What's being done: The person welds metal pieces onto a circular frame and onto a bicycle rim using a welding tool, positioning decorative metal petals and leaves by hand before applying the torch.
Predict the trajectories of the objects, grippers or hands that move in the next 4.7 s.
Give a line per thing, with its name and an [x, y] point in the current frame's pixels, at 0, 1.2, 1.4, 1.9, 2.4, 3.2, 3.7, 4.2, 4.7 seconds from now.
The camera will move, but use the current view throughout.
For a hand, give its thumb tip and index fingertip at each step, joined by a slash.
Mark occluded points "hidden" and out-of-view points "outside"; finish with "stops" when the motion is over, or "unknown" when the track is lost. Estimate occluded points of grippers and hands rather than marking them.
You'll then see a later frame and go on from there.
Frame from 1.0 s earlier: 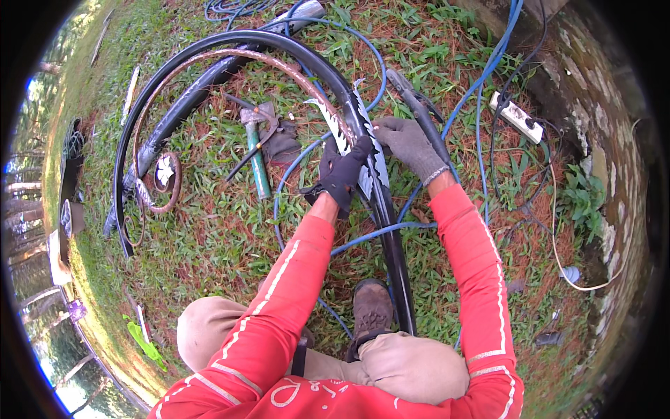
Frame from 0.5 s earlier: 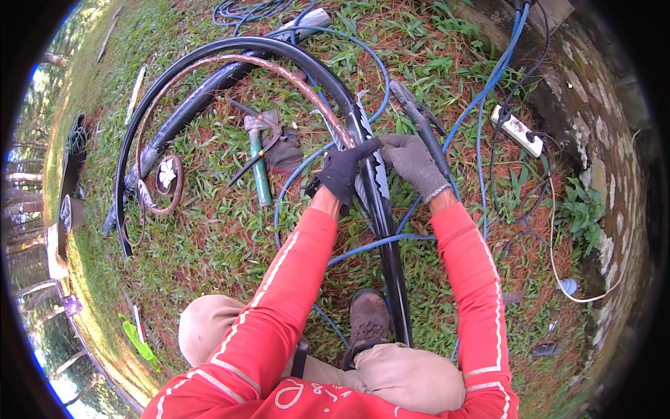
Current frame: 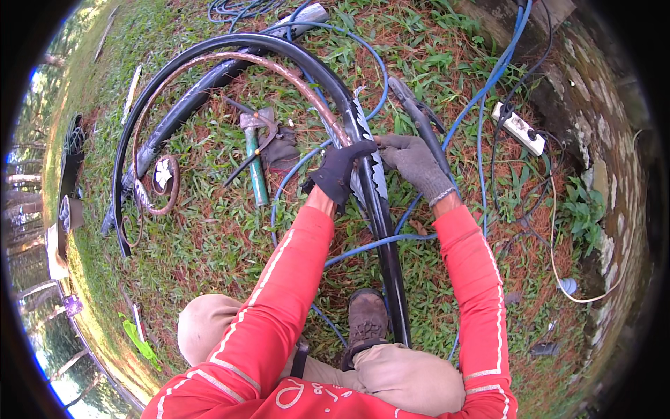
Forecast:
welding electrode holder: [417, 113] [422, 136] [409, 140] stops
right hand: [383, 152]/[373, 142] [444, 182]/[451, 169] [439, 189]/[449, 170] [433, 187]/[446, 166] stops

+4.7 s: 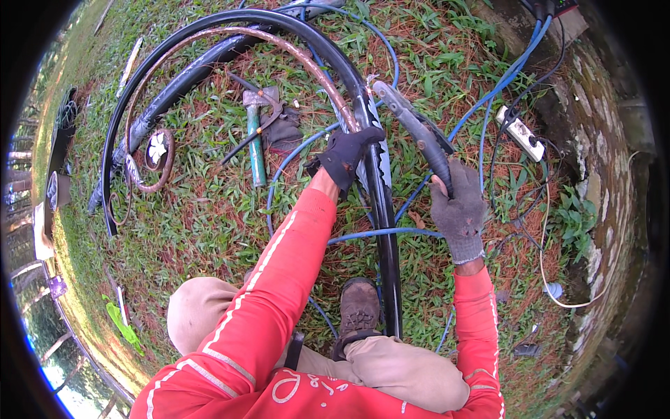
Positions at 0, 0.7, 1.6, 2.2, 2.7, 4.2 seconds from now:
welding electrode holder: [418, 129] [420, 130] [416, 128] [448, 112] [515, 169] [466, 165]
left hand: [381, 130]/[377, 136] [382, 131]/[378, 136] [380, 130]/[378, 135] [382, 132]/[378, 136] [382, 130]/[379, 133] [364, 142]/[340, 145]
right hand: [438, 177]/[453, 157] [438, 178]/[453, 159] [434, 175]/[450, 154] [460, 170]/[461, 161] [500, 204]/[491, 187] [467, 190]/[486, 165]

